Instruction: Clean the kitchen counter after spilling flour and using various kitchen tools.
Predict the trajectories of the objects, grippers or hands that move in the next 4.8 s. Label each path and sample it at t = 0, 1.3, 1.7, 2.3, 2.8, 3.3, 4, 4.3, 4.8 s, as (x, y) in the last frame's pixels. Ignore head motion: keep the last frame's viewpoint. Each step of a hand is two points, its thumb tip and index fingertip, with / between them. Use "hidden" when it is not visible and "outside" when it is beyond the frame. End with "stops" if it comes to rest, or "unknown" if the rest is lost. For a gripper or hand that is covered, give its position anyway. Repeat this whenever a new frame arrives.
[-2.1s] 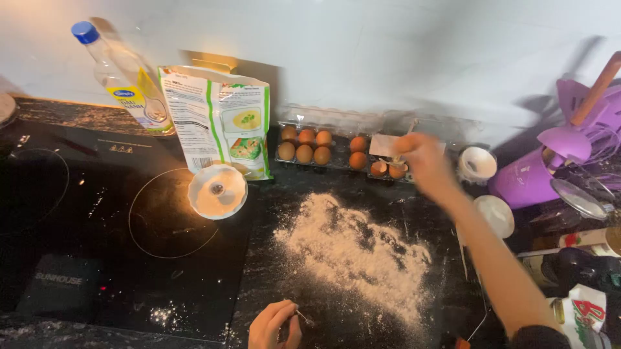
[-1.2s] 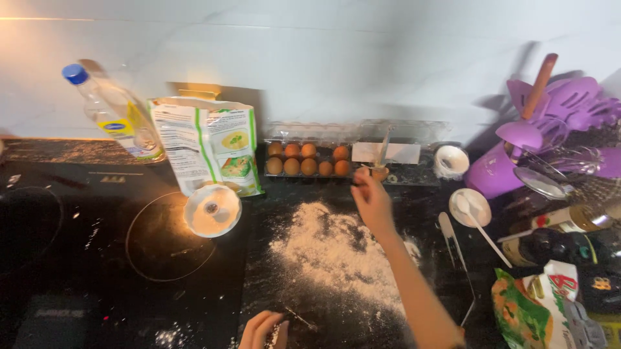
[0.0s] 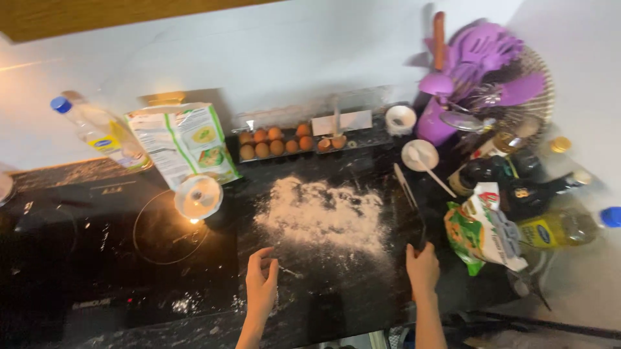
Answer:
metal slotted spatula with orange handle: (406, 188) (349, 213) (400, 249) (343, 237) (390, 241) (333, 219) (333, 210) (395, 236) (330, 231)
left hand: (275, 259)/(270, 247) (229, 321)/(222, 309) (243, 328)/(226, 314) (215, 331)/(200, 312) (192, 337)/(176, 318) (200, 336)/(187, 316) (208, 330)/(193, 310) (198, 324)/(183, 305) (213, 324)/(200, 303)
right hand: (409, 246)/(423, 247) (368, 258)/(377, 254) (396, 293)/(393, 301) (340, 271)/(336, 277) (383, 273)/(375, 282) (341, 256)/(346, 262) (342, 247)/(342, 260) (388, 273)/(383, 280) (332, 271)/(333, 279)

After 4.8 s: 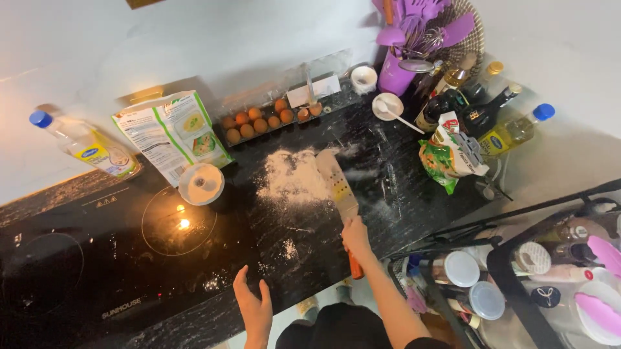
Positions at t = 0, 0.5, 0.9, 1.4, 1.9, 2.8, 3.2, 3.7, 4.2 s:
metal slotted spatula with orange handle: (337, 184) (412, 211) (345, 184) (303, 179) (260, 213) (282, 217) (319, 199) (266, 215) (300, 184)
left hand: (262, 279)/(244, 265) (265, 266)/(249, 251) (281, 229)/(269, 212) (266, 239)/(256, 227) (256, 256)/(246, 244) (258, 254)/(248, 241) (263, 250)/(252, 237) (261, 249)/(250, 236) (256, 254)/(245, 240)
right hand: (346, 218)/(348, 225) (407, 243)/(403, 252) (354, 222)/(358, 228) (320, 222)/(326, 211) (301, 240)/(289, 229) (328, 247)/(319, 237) (358, 233)/(350, 224) (307, 241)/(299, 232) (323, 220)/(321, 215)

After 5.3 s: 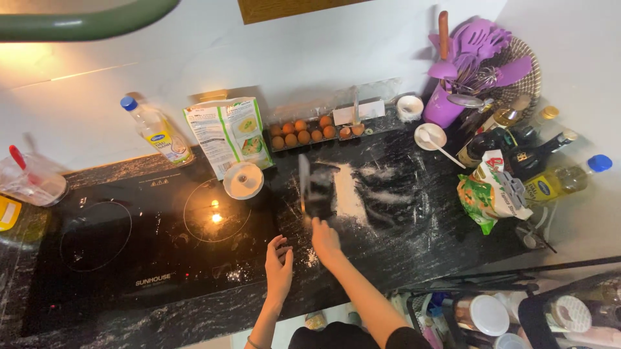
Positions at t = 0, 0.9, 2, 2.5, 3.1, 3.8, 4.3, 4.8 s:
metal slotted spatula with orange handle: (305, 186) (386, 188) (412, 206) (402, 159) (380, 159) (360, 178) (368, 187) (401, 214)
small white bowl: (430, 137) (430, 137) (416, 134) (350, 198) (342, 258) stops
white plastic spoon: (442, 150) (442, 150) (424, 155) (329, 216) (338, 256) (337, 256) (333, 263) (319, 215)
left hand: (290, 250)/(283, 236) (343, 186)/(338, 174) (409, 136)/(405, 131) (331, 197)/(337, 184) (324, 259)/(327, 244) (324, 259)/(322, 243) (326, 280)/(324, 283) (316, 233)/(313, 232)
right hand: (319, 226)/(319, 222) (382, 231)/(392, 220) (416, 238)/(409, 239) (417, 181)/(417, 189) (403, 177)/(409, 181) (390, 181)/(397, 180) (396, 208)/(404, 210) (433, 224)/(435, 231)

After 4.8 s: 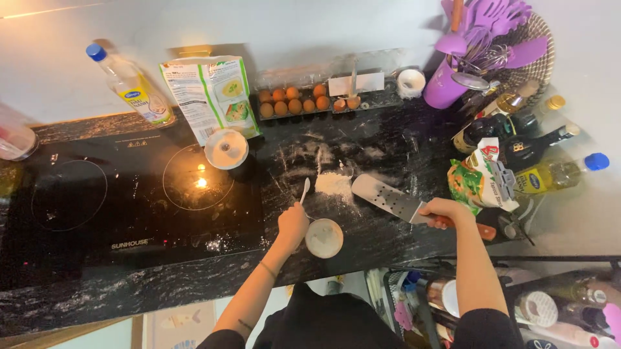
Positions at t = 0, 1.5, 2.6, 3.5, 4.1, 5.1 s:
metal slotted spatula with orange handle: (388, 199) (366, 199) (359, 206) (358, 243) (353, 242) (393, 188)
white plastic spoon: (304, 194) (319, 181) (321, 196) (306, 246) (304, 244) (289, 208)
left hand: (300, 211)/(298, 211) (305, 206)/(306, 194) (308, 223)/(309, 212) (294, 277)/(294, 263) (293, 276)/(291, 261) (283, 236)/(282, 226)
right hand: (419, 211)/(420, 218) (398, 211)/(401, 218) (388, 219)/(390, 225) (390, 270)/(400, 271) (385, 270)/(392, 272) (401, 215)/(400, 228)

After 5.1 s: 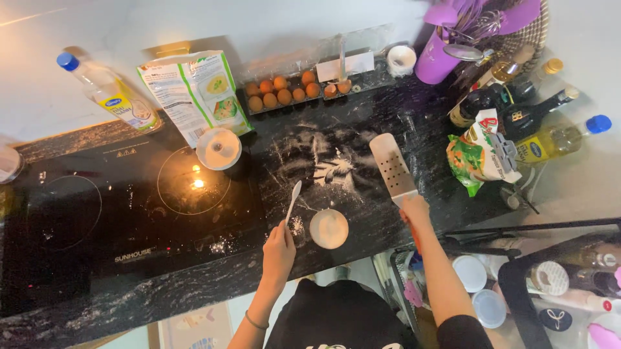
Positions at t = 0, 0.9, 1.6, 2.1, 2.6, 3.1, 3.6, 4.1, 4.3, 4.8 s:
metal slotted spatula with orange handle: (393, 169) (371, 178) (368, 196) (362, 190) (355, 192) (356, 194) (365, 212) (361, 225) (363, 214) (371, 151)
white plastic spoon: (292, 201) (322, 196) (301, 173) (318, 179) (313, 181) (311, 188) (305, 202) (307, 230) stops
left hand: (288, 229)/(286, 220) (314, 221)/(311, 220) (298, 194)/(294, 193) (306, 201)/(310, 188) (299, 203)/(300, 196) (296, 220)/(297, 203) (293, 230)/(293, 224) (299, 256)/(298, 251) (298, 260)/(297, 253) (296, 257)/(294, 255)
right hand: (404, 195)/(404, 208) (392, 207)/(391, 211) (395, 215)/(403, 222) (389, 204)/(392, 211) (386, 206)/(389, 214) (385, 208)/(388, 215) (402, 237)/(402, 243) (396, 248)/(404, 245) (400, 242)/(407, 242) (388, 170)/(388, 180)

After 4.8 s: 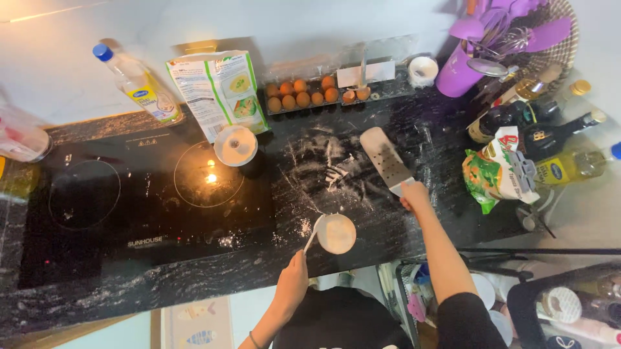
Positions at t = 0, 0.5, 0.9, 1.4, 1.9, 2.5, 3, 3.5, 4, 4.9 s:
metal slotted spatula with orange handle: (386, 160) (353, 179) (379, 192) (377, 207) (370, 205) (374, 219) (367, 229) (380, 214) (404, 206) hidden
small white bowl: (337, 234) (337, 234) (337, 234) (337, 234) (337, 234) (337, 234) (337, 234) (337, 234) (348, 223) (442, 74)
white plastic spoon: (313, 234) (307, 229) (299, 200) (320, 185) (320, 191) (318, 218) (317, 238) (332, 237) (373, 182) (433, 101)
left hand: (304, 259)/(303, 257) (300, 257)/(300, 254) (294, 226)/(293, 222) (310, 211)/(309, 204) (308, 213)/(308, 204) (303, 247)/(303, 239) (305, 265)/(305, 253) (328, 244)/(316, 241) (353, 246)/(353, 198) (464, 79)/(430, 57)
right hand: (402, 181)/(401, 191) (381, 194)/(389, 198) (408, 206)/(410, 213) (407, 222)/(412, 230) (400, 219)/(403, 227) (407, 244)/(408, 247) (403, 252)/(409, 255) (410, 247)/(412, 246) (430, 247)/(432, 249) unknown

